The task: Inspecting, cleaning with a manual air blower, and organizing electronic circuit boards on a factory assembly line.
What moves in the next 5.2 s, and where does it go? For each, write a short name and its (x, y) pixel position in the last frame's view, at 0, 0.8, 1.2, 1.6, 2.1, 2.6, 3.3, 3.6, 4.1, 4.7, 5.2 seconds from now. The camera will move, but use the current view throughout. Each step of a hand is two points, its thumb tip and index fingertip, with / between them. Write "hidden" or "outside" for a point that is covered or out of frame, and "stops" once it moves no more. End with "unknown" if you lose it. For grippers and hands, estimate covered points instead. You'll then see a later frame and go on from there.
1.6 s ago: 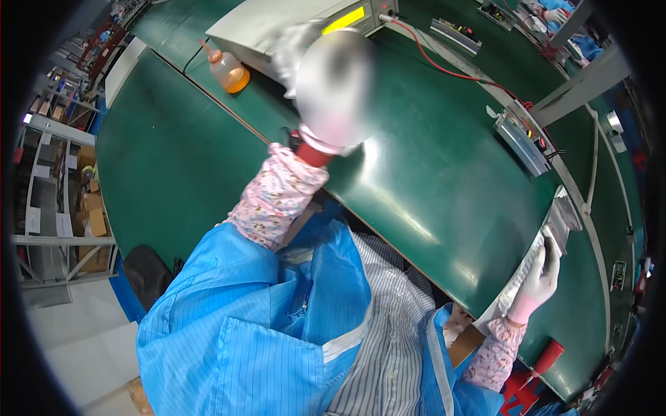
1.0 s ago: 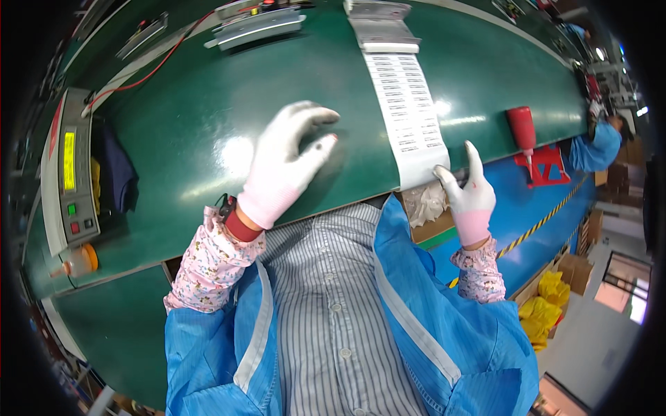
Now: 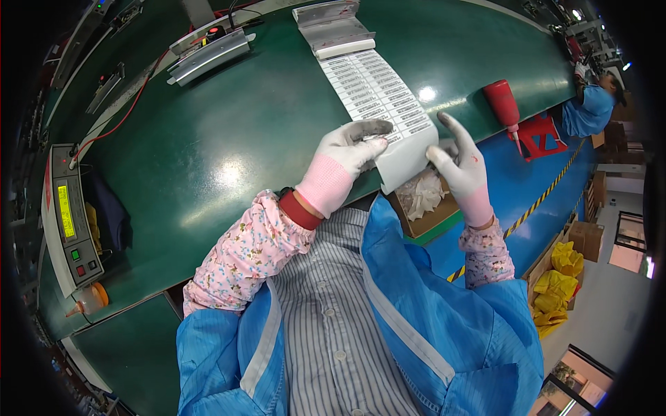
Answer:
black waist bag: outside outside outside outside outside (244, 406) (174, 378) (171, 376) (164, 371) (157, 384) (157, 384)
white strip of barcode labels: (380, 109) (372, 104) (379, 101) (365, 96) (374, 113) stops
small barcode sticker: hidden hidden (422, 42) (407, 30) (412, 24) (403, 34) (407, 31) (407, 31) (399, 36) (404, 47) (410, 52)
left hand: (382, 139)/(385, 125) (381, 145)/(385, 127) (386, 147)/(389, 132) (387, 143)/(388, 133) (229, 206)/(208, 187) outside (170, 378)/(162, 399) (177, 374)/(168, 384) (167, 358)/(161, 378) (261, 166)/(243, 140) (323, 102)/(320, 86)
right hand: (432, 154)/(431, 128) (441, 131)/(440, 121) (428, 54)/(429, 41) (419, 38)/(419, 33) (418, 30)/(417, 28) (417, 45)/(415, 37) (416, 41)/(412, 34) (420, 42)/(417, 36) (416, 47)/(413, 39) (421, 53)/(418, 49) (426, 56)/(422, 55)

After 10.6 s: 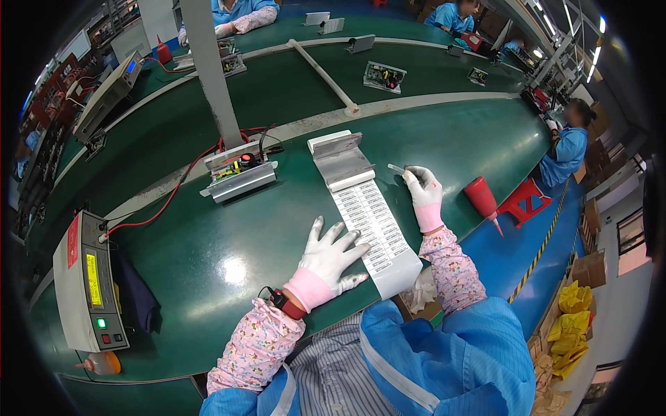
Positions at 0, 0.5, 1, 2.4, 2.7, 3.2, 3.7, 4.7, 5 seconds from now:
small barcode sticker: (395, 168) (402, 154) (383, 57) (303, 223) (298, 224) (297, 223) (293, 226) hidden hidden
circuit board on aluminium bracket: (384, 77) (384, 77) (368, 75) (279, 258) (278, 258) (279, 255) (275, 258) (282, 230) (284, 235)
left hand: (366, 274)/(366, 244) (365, 266)/(362, 237) (362, 262)/(357, 236) (278, 232)/(279, 223) (278, 230)/(283, 225) (283, 230)/(284, 226) (282, 230)/(280, 223) (301, 248)/(295, 221) (301, 251)/(295, 224)
right hand: (407, 175)/(406, 170) (409, 161)/(409, 158) (379, 83)/(384, 62) (312, 213)/(313, 211) (303, 209)/(307, 209) (303, 212)/(309, 208) (329, 229)/(310, 210) (448, 181)/(463, 149) (472, 203)/(483, 191)

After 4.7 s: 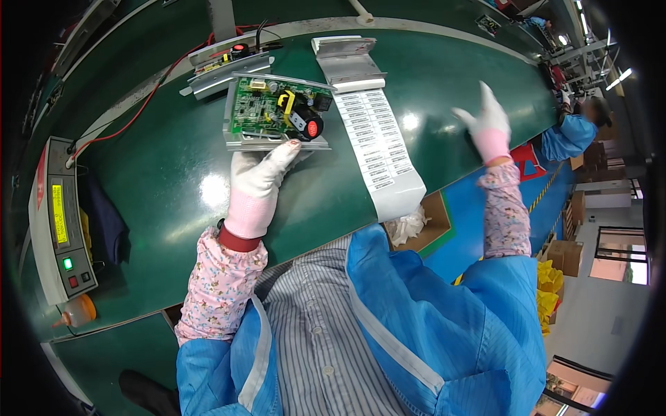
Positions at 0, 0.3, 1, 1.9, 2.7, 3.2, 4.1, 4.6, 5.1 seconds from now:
circuit board on aluminium bracket: (277, 111) (279, 116) (286, 118) (289, 117) (277, 113) (282, 113) (286, 142) (289, 138) (283, 134)
red squeeze bottle with nozzle: (484, 131) (484, 130) (403, 99) (354, 141) (409, 146) (402, 143) (468, 140) (451, 131) (440, 161)
left hand: (292, 150)/(287, 119) (292, 154)/(287, 123) (298, 155)/(289, 127) (303, 156)/(294, 125) (281, 139)/(276, 114) (285, 140)/(282, 115) (305, 185)/(267, 99) (303, 186)/(274, 105) (277, 175)/(295, 135)
right hand: (458, 112)/(479, 84) (476, 142)/(488, 134) (421, 104)/(422, 66) (347, 160)/(386, 98) (402, 155)/(420, 106) (389, 153)/(421, 111) (459, 149)/(467, 101) (426, 145)/(457, 95) (392, 175)/(456, 118)

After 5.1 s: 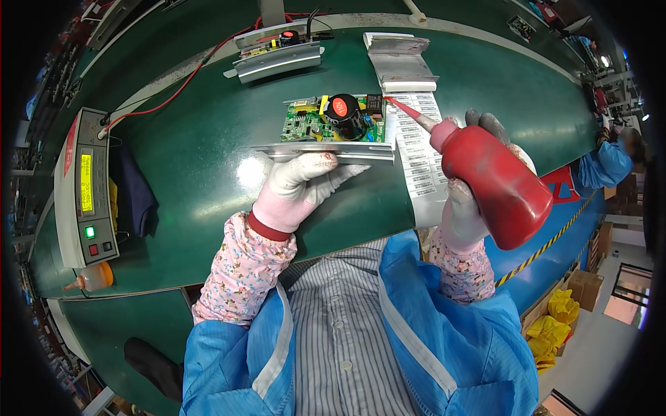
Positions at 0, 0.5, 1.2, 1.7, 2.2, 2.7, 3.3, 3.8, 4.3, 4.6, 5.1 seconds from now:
circuit board on aluminium bracket: (331, 127) (329, 143) (333, 162) (340, 171) (352, 161) (345, 161) (347, 164) (347, 164) (347, 164) (344, 162) (324, 119)
circuit board on aluminium bracket: (276, 52) (276, 52) (276, 52) (276, 52) (276, 52) (276, 52) (298, 46) (223, 25) (157, 63) stops
red squeeze bottle with nozzle: (493, 181) (515, 132) (481, 119) (487, 113) (522, 120) (531, 155) (531, 165) stops
black test lead with connector: (309, 29) (309, 29) hidden hidden hidden hidden (319, 22) (344, 74) (346, 77) (343, 76) (364, 100)
left hand: (321, 168)/(343, 130) (293, 145)/(334, 128) (301, 120)/(348, 129) (321, 132)/(352, 149) (318, 126)/(355, 131) (324, 136)/(314, 130) (304, 49)/(296, 33) (228, 42)/(211, 25) (258, 56)/(255, 32) (320, 176)/(323, 155) (325, 148)/(320, 139)
right hand: (441, 186)/(510, 137) (492, 130)/(512, 109) (470, 135)/(472, 87) (472, 127)/(477, 86) (522, 116)/(513, 110) (520, 150)/(531, 137) (308, 33)/(324, 36) (339, 84)/(344, 80) (341, 85)/(344, 80) (337, 80)/(342, 79) (360, 105)/(368, 108)

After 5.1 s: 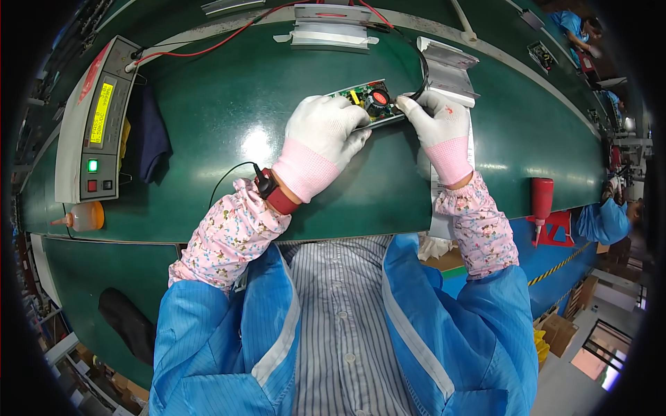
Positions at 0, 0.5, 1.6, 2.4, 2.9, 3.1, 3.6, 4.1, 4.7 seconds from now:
white strip of barcode labels: (441, 213) (441, 213) (441, 213) (453, 163) (458, 159) (453, 156) stops
small barcode sticker: hidden hidden hidden hidden hidden hidden (465, 183) (457, 201) (482, 77)
circuit board on aluminium bracket: (366, 106) (367, 101) (334, 31) stops
black test lead with connector: (410, 99) (401, 90) (373, 19) stops
left hand: (362, 133)/(360, 124) (360, 120)/(357, 111) (99, 163)/(77, 163) (393, 174)/(386, 169) (457, 187)/(457, 191) (454, 179)/(455, 188) (453, 172)/(452, 188) (447, 175)/(443, 195) (445, 197)/(445, 181)
right hand: (404, 102)/(409, 107) (403, 97)/(406, 95) (414, 103)/(413, 90) (448, 228)/(458, 205) (465, 208)/(469, 194) (455, 201)/(460, 184) (453, 198)/(462, 184) (468, 205)/(475, 190) (464, 111)/(487, 90)

